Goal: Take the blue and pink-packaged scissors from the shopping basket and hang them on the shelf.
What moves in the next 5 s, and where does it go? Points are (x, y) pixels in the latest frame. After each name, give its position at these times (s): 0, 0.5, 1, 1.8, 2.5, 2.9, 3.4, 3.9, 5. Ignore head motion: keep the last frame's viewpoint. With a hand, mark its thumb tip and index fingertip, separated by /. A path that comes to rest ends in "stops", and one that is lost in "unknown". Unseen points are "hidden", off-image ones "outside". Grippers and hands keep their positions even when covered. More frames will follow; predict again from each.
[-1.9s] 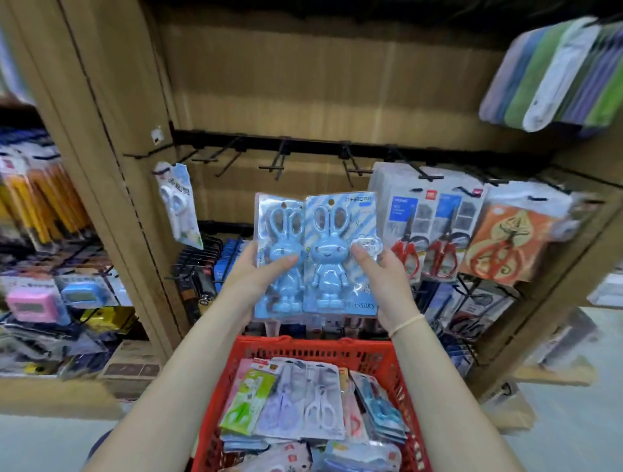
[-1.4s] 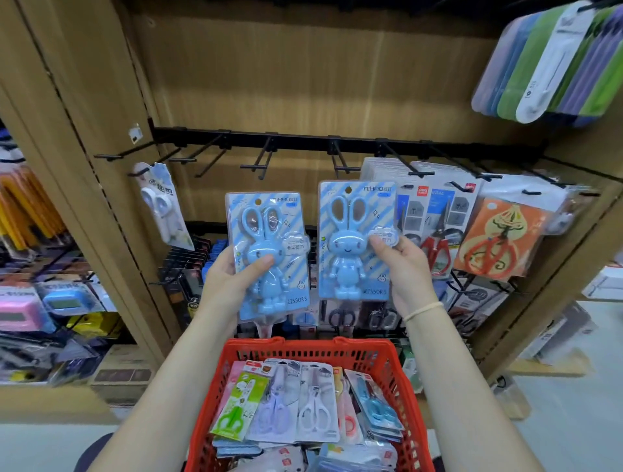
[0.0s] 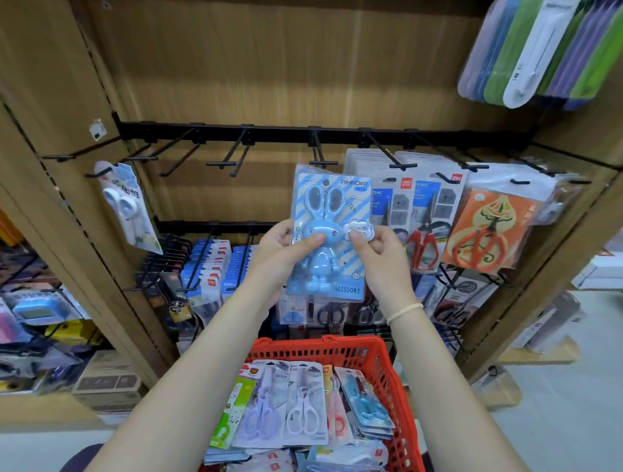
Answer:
blue bunny scissors pack: (329, 236) (328, 234) (320, 218) (326, 201) stops
white scissors pack: (305, 403) (305, 403) (305, 403) (305, 403) (304, 397) (315, 399) (323, 393) (231, 398) (245, 350)
purple scissors pack: (264, 404) (264, 404) (264, 404) (264, 404) (264, 404) (264, 404) (264, 404) (264, 404) (299, 339)
left hand: (324, 237)/(316, 227) (320, 234)/(315, 227) (312, 223)/(292, 183) (259, 309)/(260, 303) (229, 419)/(209, 396) (240, 412)/(219, 392) (250, 410)/(235, 389) (240, 401)/(235, 381) (260, 352)/(251, 329)
right hand: (349, 228)/(355, 231) (345, 224)/(351, 226) (329, 223)/(339, 188) (315, 297)/(313, 293) (292, 401)/(327, 397) (310, 402)/(334, 402) (329, 393)/(331, 401) (271, 397)/(274, 415) (303, 349)/(303, 337)

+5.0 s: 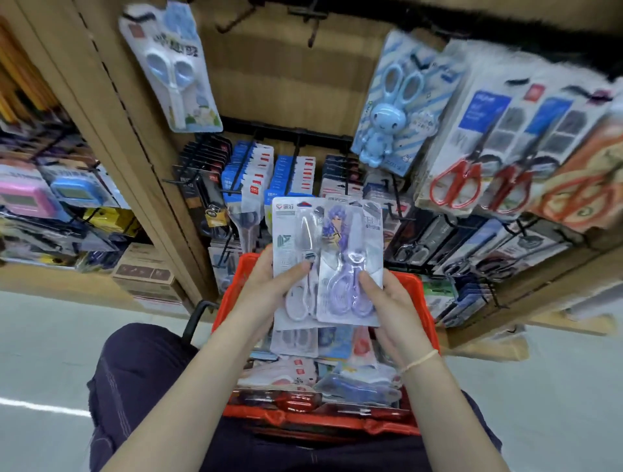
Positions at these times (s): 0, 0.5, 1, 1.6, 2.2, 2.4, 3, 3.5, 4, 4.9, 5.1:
white scissors pack: (296, 263) (356, 170) (417, 138) (402, 137) (403, 102) (403, 102) (403, 102) (403, 102) (403, 102) hidden hidden
purple scissors pack: (350, 262) (444, 203) (470, 188) (471, 192) (372, 216) (299, 255) (240, 304) (269, 285) (322, 169) (327, 163) (362, 159)
white scissors pack: (295, 341) (295, 341) (295, 341) (295, 341) (295, 341) (295, 341) (296, 315) (339, 286) (427, 156) (415, 132) (433, 104)
left hand: (311, 268)/(303, 243) (353, 182)/(345, 165) (412, 148)/(406, 138) (402, 136)/(390, 132) (391, 223)/(375, 211) (306, 269)/(302, 253) (243, 311)/(239, 298) (279, 285)/(267, 271) (344, 178)/(326, 160) (334, 181)/(328, 163) (368, 178)/(364, 161)
right hand: (358, 273)/(354, 261) (450, 226)/(447, 205) (470, 205)/(483, 187) (476, 210)/(485, 194) (387, 231)/(385, 219) (339, 264)/(335, 276) (297, 327)/(316, 321) (345, 304)/(350, 292) (420, 183)/(432, 168) (416, 169)/(427, 170) (431, 180)/(434, 183)

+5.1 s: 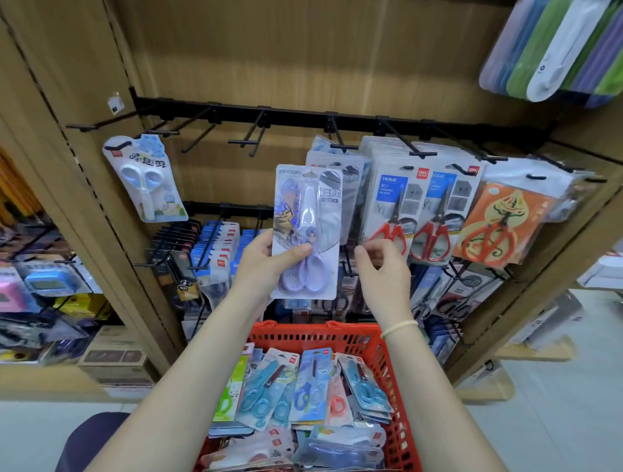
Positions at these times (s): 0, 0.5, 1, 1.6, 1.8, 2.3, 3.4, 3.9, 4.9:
purple scissors pack: (307, 232) (337, 218) (334, 209) (329, 195) stops
green scissors pack: (232, 387) (232, 387) (232, 387) (232, 387) (232, 387) (219, 379) (166, 380) (166, 388) (244, 357)
pink bunny scissors pack: hidden hidden hidden hidden hidden hidden (228, 376) (232, 371) (307, 336)
left hand: (307, 249)/(302, 236) (338, 232)/(335, 223) (329, 231)/(321, 187) (286, 253)/(286, 241) (222, 347)/(216, 340) (209, 400)/(189, 372) (174, 389)/(179, 381) (176, 394)/(177, 390) (241, 358)/(239, 349)
right hand: (358, 245)/(361, 247) (351, 226)/(361, 227) (331, 233)/(355, 192) (334, 246)/(336, 232) (284, 325)/(280, 332) (236, 386)/(241, 394) (255, 381)/(252, 385) (244, 377)/(246, 383) (320, 346)/(316, 341)

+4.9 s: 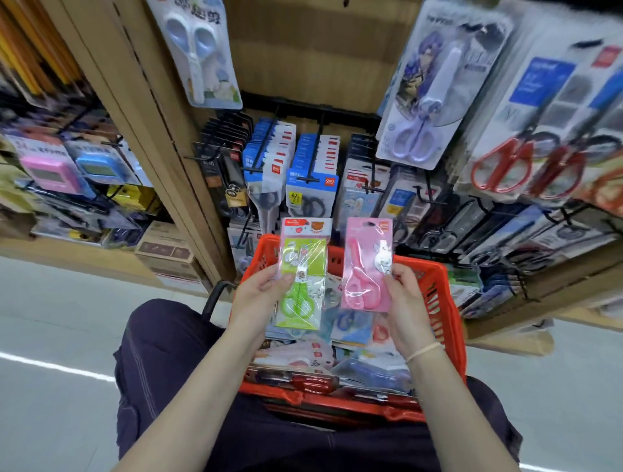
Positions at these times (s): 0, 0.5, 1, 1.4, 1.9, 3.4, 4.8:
green scissors pack: (303, 274) (352, 239) (395, 181) (370, 158) (357, 135) (447, 116) (439, 108)
pink bunny scissors pack: (368, 264) (389, 240) (442, 182) (452, 160) (453, 95) hidden hidden
left hand: (295, 275)/(291, 264) (330, 235)/(333, 226) (371, 178)/(366, 182) (345, 152)/(342, 152) (334, 128)/(329, 125) (426, 108)/(423, 106) (437, 110)/(446, 31)
right hand: (381, 276)/(377, 270) (365, 247)/(379, 233) (430, 185)/(426, 179) (453, 174)/(465, 164) (473, 93)/(492, 92) (465, 111)/(457, 130) (459, 104)/(495, 48)

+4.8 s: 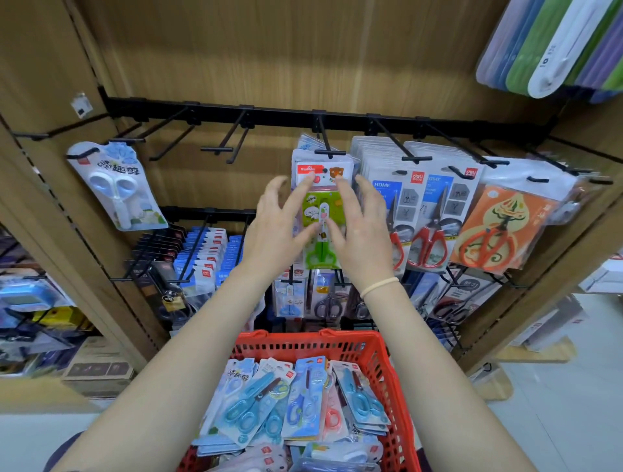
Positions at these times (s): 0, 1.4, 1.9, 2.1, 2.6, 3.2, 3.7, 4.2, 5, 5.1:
green scissors pack: (322, 216) (332, 203) stops
teal scissors pack: (253, 401) (247, 401) (247, 402) (250, 393) (247, 412) (232, 420) (261, 374) (255, 365) hidden hidden
blue scissors pack: (306, 397) (306, 397) (306, 397) (306, 397) (306, 397) (298, 394) (247, 405) (246, 409) (229, 361) (217, 336)
yellow scissors pack: hidden hidden hidden hidden hidden (284, 392) (284, 392) (287, 402) (253, 356) (238, 347)
coral pink scissors pack: (332, 410) (332, 410) (332, 410) (332, 410) (332, 410) (332, 410) (332, 410) (320, 379) (245, 368) (228, 354)
left hand: (317, 220)/(307, 171) (201, 413)/(178, 384) (202, 412)/(179, 382) (205, 408)/(180, 381) (251, 415)/(253, 402) (234, 416)/(237, 401) (258, 413)/(254, 393) (256, 418)/(253, 392) (243, 344)/(249, 338) (244, 340)/(244, 326)
right hand: (330, 215)/(342, 179) (248, 407)/(271, 384) (264, 392)/(277, 382) (273, 381)/(280, 394) (310, 385)/(311, 388) (306, 408)/(315, 411) (274, 420)/(278, 423) (303, 400)/(319, 399) (291, 350)/(279, 349) (279, 339)/(268, 338)

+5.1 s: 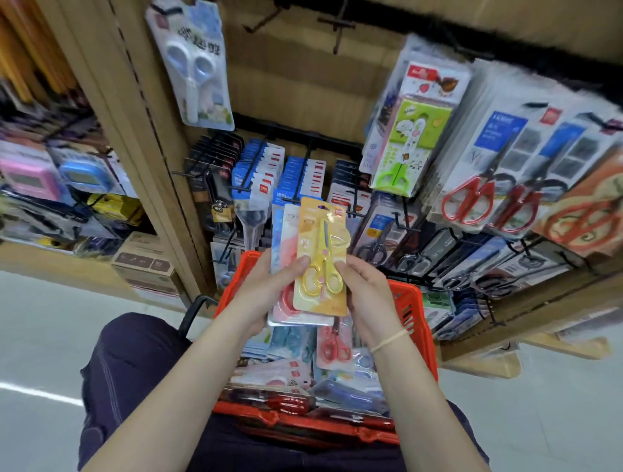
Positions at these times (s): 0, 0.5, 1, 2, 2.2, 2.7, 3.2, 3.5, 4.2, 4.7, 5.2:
teal scissors pack: hidden hidden hidden hidden hidden hidden (250, 142) (248, 168) (251, 160) (322, 120) (323, 116)
blue scissors pack: (277, 248) (194, 175) (187, 162) (254, 158) (236, 162) (249, 164) (298, 163) (328, 116) (329, 113) (334, 21) (334, 21)
yellow scissors pack: (322, 257) (332, 132) (325, 113) hidden hidden hidden hidden hidden hidden hidden hidden
coral pink scissors pack: (289, 268) (244, 193) (239, 177) (324, 117) (326, 115) (329, 117) (333, 58) hidden hidden hidden hidden
left hand: (308, 257)/(301, 246) (249, 193)/(236, 178) (245, 177)/(227, 158) (265, 150)/(250, 139) (244, 152)/(231, 142) (238, 153)/(236, 147) (275, 157)/(259, 142) (243, 161)/(231, 145) (249, 158)/(240, 139) (319, 120)/(316, 101) (314, 131)/(294, 71)
right hand: (337, 266)/(325, 262) (351, 153)/(343, 149) (351, 132)/(343, 133) (326, 133)/(330, 137) (327, 131)/(332, 130) (329, 140)/(346, 152) (302, 174)/(308, 178) (330, 126)/(336, 136) (330, 141)/(346, 143) (329, 135)/(334, 139) (332, 149)/(359, 85)

